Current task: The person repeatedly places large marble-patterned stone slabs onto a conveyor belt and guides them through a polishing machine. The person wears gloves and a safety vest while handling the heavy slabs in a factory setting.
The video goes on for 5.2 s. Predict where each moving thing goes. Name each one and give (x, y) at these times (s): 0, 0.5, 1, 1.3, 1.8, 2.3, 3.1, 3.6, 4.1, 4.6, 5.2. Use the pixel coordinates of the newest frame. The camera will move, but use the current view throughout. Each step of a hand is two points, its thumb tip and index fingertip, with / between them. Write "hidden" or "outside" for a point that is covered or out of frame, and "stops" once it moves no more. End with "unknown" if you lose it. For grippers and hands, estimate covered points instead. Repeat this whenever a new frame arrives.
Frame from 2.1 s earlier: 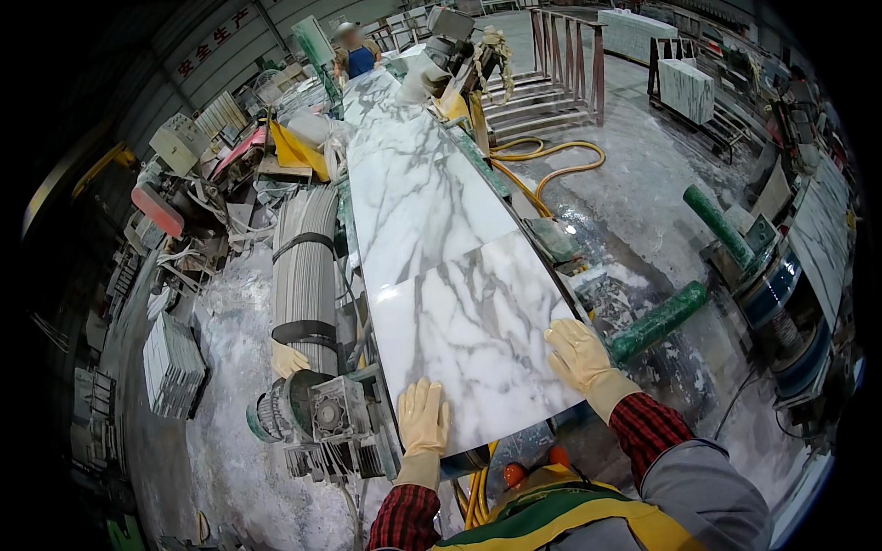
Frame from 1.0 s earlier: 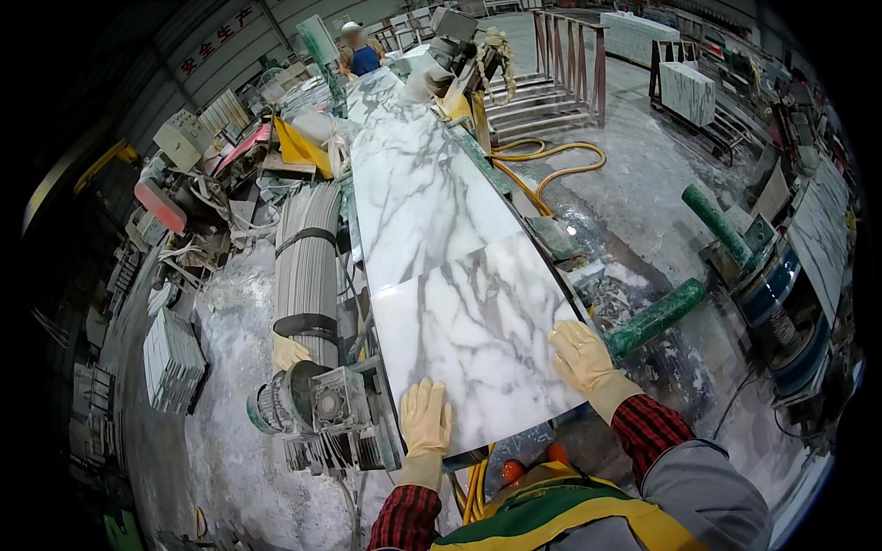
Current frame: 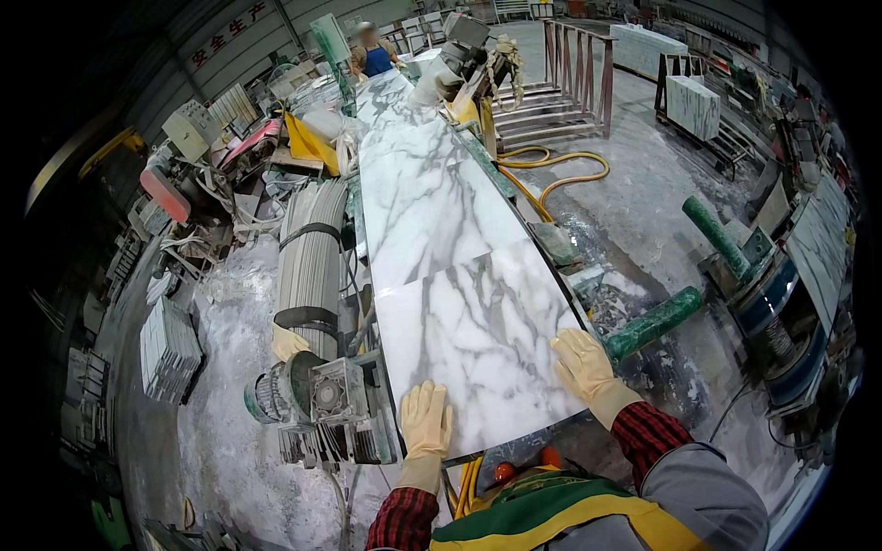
white marble slab with thick grey veins: (480, 347) (480, 350) (482, 353) (482, 354) (482, 357) (484, 355) (484, 359) (504, 371) (502, 361) (661, 322) (732, 385)
left hand: (449, 409)/(442, 387) (451, 413)/(444, 392) (451, 417)/(444, 395) (451, 419)/(444, 398) (453, 425)/(446, 403) (462, 437)/(456, 411) (462, 449)/(456, 425) (435, 289)/(426, 291) (424, 285)/(399, 287) (544, 285)/(524, 308) (696, 333)/(672, 331)
right hand: (559, 365)/(556, 344) (561, 369)/(558, 347) (563, 373)/(561, 351) (564, 376)/(561, 353) (567, 380)/(563, 357) (584, 402)/(581, 386) (561, 443)/(556, 466) (563, 469)/(559, 450) (521, 461)/(522, 440) (713, 403)/(716, 400) (770, 414)/(764, 420)

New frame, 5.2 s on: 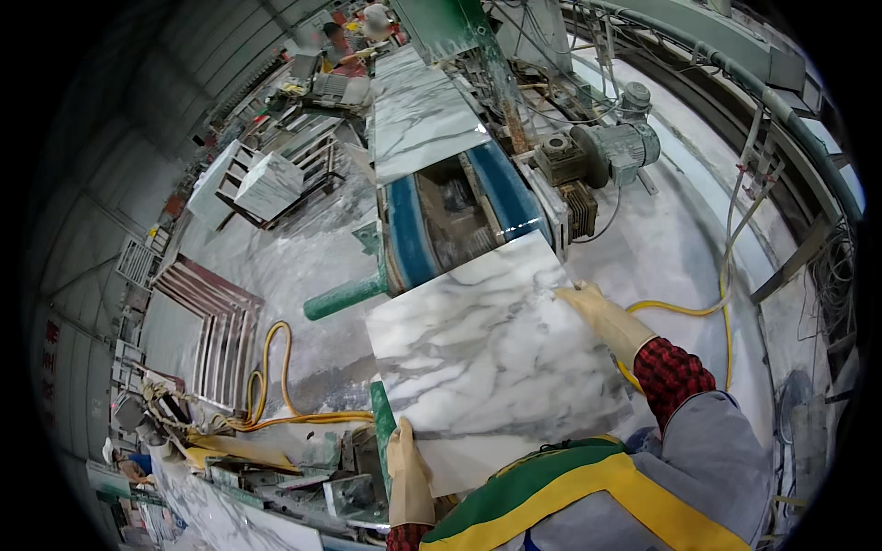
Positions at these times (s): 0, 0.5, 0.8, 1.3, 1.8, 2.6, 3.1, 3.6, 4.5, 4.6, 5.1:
white marble slab with thick grey veins: (489, 361) (475, 281) (457, 252) (443, 213) (434, 195) (440, 192) (422, 165) (421, 169) (433, 188) (437, 185) (426, 188)
left hand: (407, 417)/(406, 425) (404, 332)/(406, 339) (400, 305)/(403, 317) (392, 308)/(408, 323) (392, 286)/(400, 306) (394, 279)/(395, 303) (415, 249)/(410, 234) (430, 252)/(427, 233) (390, 386)/(376, 378) (396, 380)/(382, 371) (403, 357)/(389, 344)
right hand: (552, 289)/(558, 290) (545, 238)/(558, 241) (558, 239)/(557, 249) (549, 254)/(552, 277) (538, 237)/(543, 256) (553, 251)/(555, 268) (558, 226)/(566, 232) (512, 232)/(505, 207) (421, 276)/(407, 266) (439, 267)/(426, 259) (558, 210)/(552, 201)

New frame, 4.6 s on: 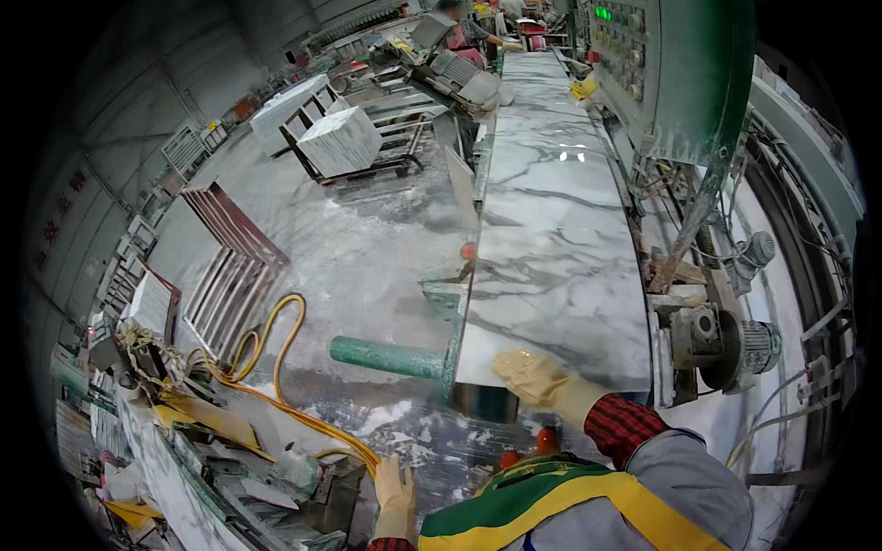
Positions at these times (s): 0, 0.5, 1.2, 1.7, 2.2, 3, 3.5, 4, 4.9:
white marble slab with thick grey veins: (557, 300) (545, 313) (554, 326) (521, 313) stops
white marble slab with thin diagonal veins: (182, 503) (182, 503) (182, 503) (182, 503) (182, 503) outside outside outside outside
left hand: (410, 469)/(398, 454) (426, 450)/(416, 432) outside outside outside outside outside outside outside
right hand: (509, 384)/(498, 364) (658, 379)/(656, 364) (600, 387)/(605, 354) (601, 373)/(605, 344) outside outside outside outside outside

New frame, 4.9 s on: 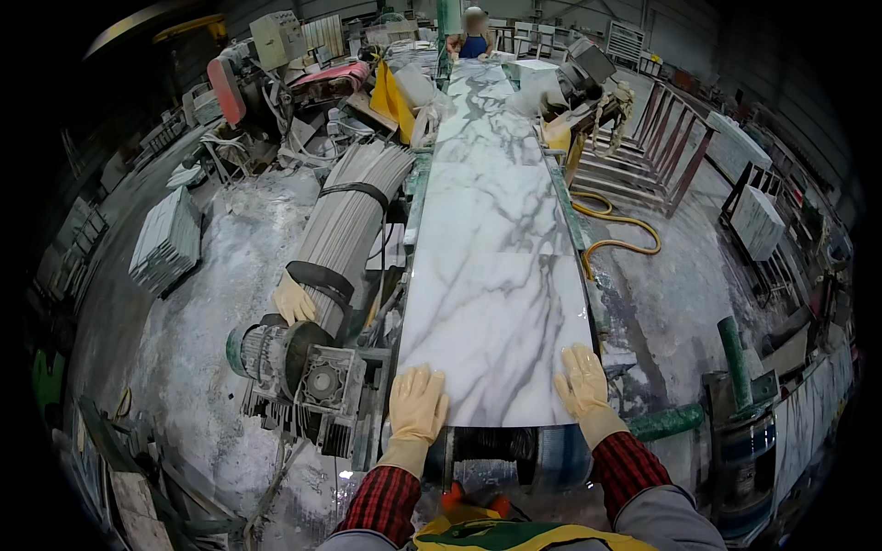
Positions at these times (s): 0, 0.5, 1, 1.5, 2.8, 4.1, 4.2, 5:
white marble slab with thin diagonal veins: (493, 335) (494, 337) (496, 340) (495, 345) (497, 355) (498, 366) stops
left hand: (444, 397)/(439, 375) (443, 401)/(438, 379) (443, 405)/(437, 383) (442, 409)/(438, 389) (442, 399)/(440, 372) (441, 409)/(439, 382) stops
right hand: (559, 378)/(567, 352) (561, 381)/(569, 357) (562, 383)/(568, 361) (563, 387)/(569, 365) (562, 398)/(568, 378) (563, 408)/(569, 389) (563, 410)/(569, 391) (563, 416)/(570, 394)

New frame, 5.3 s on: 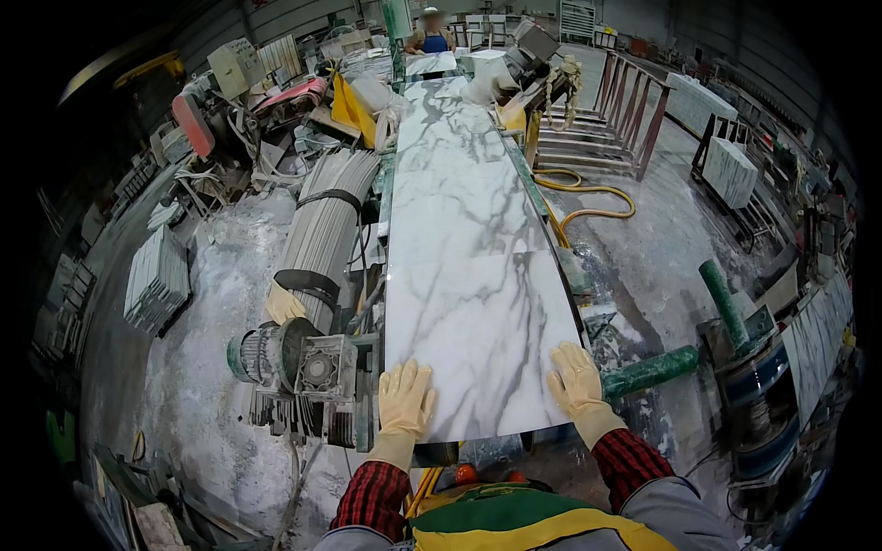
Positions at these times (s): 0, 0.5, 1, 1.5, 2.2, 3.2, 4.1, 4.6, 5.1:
white marble slab with thin diagonal veins: (481, 342) (483, 344) (483, 349) (479, 352) (486, 356) (489, 358) (488, 389) (492, 381) (612, 400)
left hand: (432, 393)/(427, 368) (432, 396)/(426, 372) (431, 400)/(426, 376) (432, 403)/(426, 380) (431, 408)/(424, 386) (462, 433)/(472, 408) (459, 337)/(459, 306) (450, 318)/(451, 312) (543, 355)/(516, 358)
right hand: (553, 375)/(556, 353) (554, 379)/(557, 357) (555, 383)/(558, 361) (554, 387)/(557, 365) (562, 407)/(565, 387) (526, 445)/(524, 449) (502, 488)/(497, 495) (505, 481)/(493, 480) (618, 490)/(615, 486)

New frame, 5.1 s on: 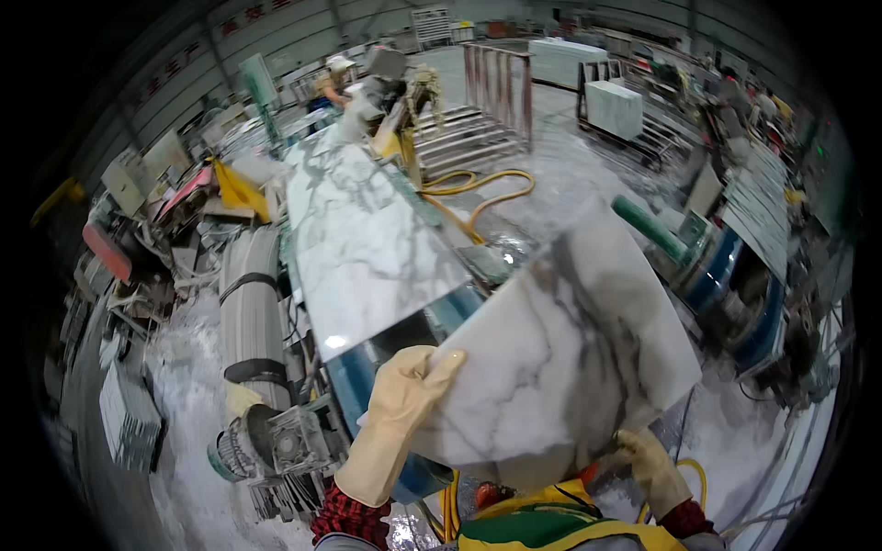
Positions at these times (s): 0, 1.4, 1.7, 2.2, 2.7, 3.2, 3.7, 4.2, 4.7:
white marble slab with thin diagonal veins: (558, 365) (715, 324) (726, 309) (732, 291) (735, 281) (735, 284) (730, 286) (724, 289) (731, 283)
left hand: (459, 356)/(440, 369) (676, 279)/(663, 286) (686, 273)/(675, 277) (694, 264)/(684, 251) (698, 257)/(688, 246) (695, 259)/(688, 247) (691, 255)/(684, 243) (675, 261)/(663, 253) (683, 261)/(675, 255)
right hand: (617, 439)/(613, 437) (755, 352)/(750, 357) (751, 376)/(745, 376) (751, 359)/(747, 362) (758, 339)/(753, 345) (755, 353)/(750, 356) (757, 348)/(748, 350) (743, 354)/(736, 359) (749, 354)/(737, 359)

